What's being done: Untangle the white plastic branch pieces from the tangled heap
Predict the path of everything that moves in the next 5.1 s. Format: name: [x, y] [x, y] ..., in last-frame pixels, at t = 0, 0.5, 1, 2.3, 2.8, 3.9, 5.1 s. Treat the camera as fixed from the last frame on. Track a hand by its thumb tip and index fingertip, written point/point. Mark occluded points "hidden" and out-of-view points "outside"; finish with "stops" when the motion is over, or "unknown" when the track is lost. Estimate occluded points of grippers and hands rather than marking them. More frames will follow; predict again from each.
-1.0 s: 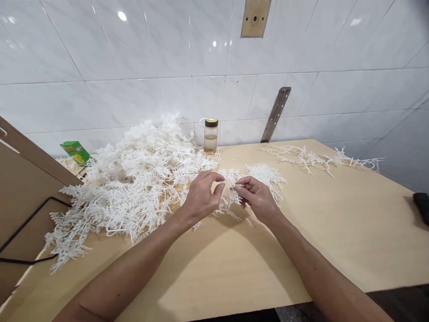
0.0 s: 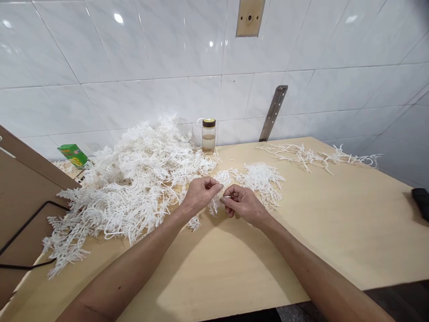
white plastic branch: [221, 191] [222, 195] [224, 199] [217, 210] stops
left hand: [224, 186]/[220, 190] [223, 186]/[219, 191] [228, 189]/[222, 192] [225, 191]/[219, 197] stops
right hand: [221, 198]/[225, 199] [236, 185]/[236, 182] [229, 190]/[232, 189] [231, 190]/[231, 194] [231, 190]/[231, 194] [249, 183]/[246, 182] [229, 192]/[225, 193]

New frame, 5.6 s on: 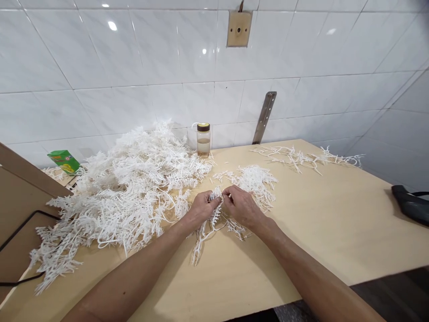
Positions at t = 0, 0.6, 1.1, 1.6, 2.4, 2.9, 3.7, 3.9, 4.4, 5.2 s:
right hand: [226, 195]/[224, 198] [242, 188]/[239, 190] [223, 194]/[221, 195] [224, 196]/[222, 197] [226, 197]/[224, 199] [225, 195]/[222, 198] [241, 187]/[236, 185] [224, 196]/[221, 195] [223, 199]/[223, 203] [225, 195]/[223, 198]

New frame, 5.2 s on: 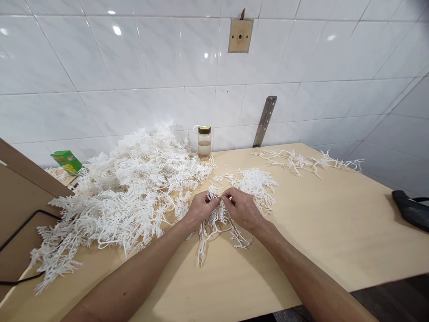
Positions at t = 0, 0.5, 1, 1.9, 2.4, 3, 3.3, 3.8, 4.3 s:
right hand: [226, 197]/[224, 200] [224, 198]/[222, 202] [225, 199]/[222, 203] [241, 189]/[239, 190] [223, 198]/[220, 199] [222, 201]/[219, 204] [221, 202]/[221, 207] [235, 189]/[234, 193] [224, 197]/[220, 198]

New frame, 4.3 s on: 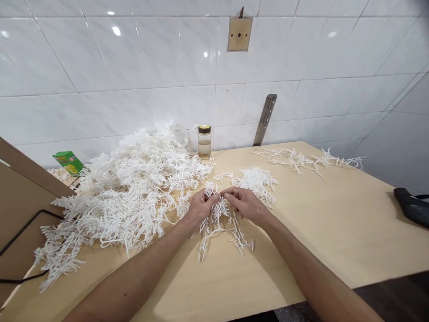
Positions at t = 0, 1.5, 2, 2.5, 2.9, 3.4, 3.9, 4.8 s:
right hand: [225, 196]/[221, 197] [220, 199]/[221, 199] [220, 198]/[220, 199] [219, 198]/[220, 198] [218, 198]/[219, 201] [220, 200]/[219, 201] [232, 192]/[232, 194] [224, 199]/[220, 198]

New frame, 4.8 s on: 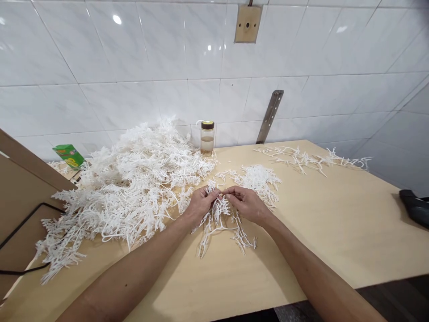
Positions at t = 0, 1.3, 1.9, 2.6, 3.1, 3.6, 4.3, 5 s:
white plastic branch: [221, 217] [220, 218] [219, 220] [212, 223] [214, 225] [215, 224] [210, 220] [206, 212]
left hand: [224, 189]/[220, 199] [229, 196]/[225, 197] [229, 200]/[224, 203] [224, 200]/[219, 205] [226, 197]/[222, 201] [226, 196]/[221, 202] [213, 184]/[210, 190] [205, 178]/[201, 183]
right hand: [227, 196]/[223, 195] [228, 194]/[233, 196] [229, 194]/[233, 194] [230, 195]/[228, 198] [236, 187]/[233, 188] [228, 196]/[224, 198] [236, 218]/[237, 221] [230, 250]/[234, 256]

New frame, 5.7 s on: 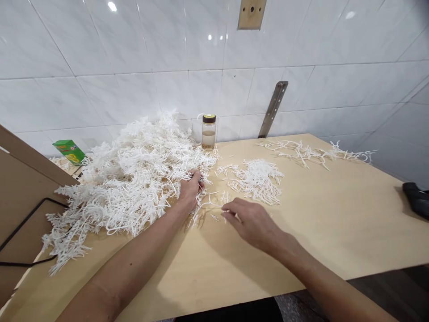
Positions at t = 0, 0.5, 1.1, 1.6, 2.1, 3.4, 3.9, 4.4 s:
white plastic branch: [208, 202] [209, 202] [213, 202] [213, 207] [212, 208] [215, 210] [216, 213] [220, 213]
left hand: [203, 169]/[198, 175] [207, 171]/[202, 175] [208, 172]/[202, 176] [217, 178]/[212, 182] [220, 180]/[215, 185] [224, 188]/[223, 192] [223, 190]/[222, 195] [223, 188]/[223, 190]
right hand: [227, 212]/[224, 213] [232, 236]/[234, 242] [241, 210]/[238, 214] [262, 184]/[257, 185] [247, 178]/[244, 179] [228, 191]/[227, 196] stops

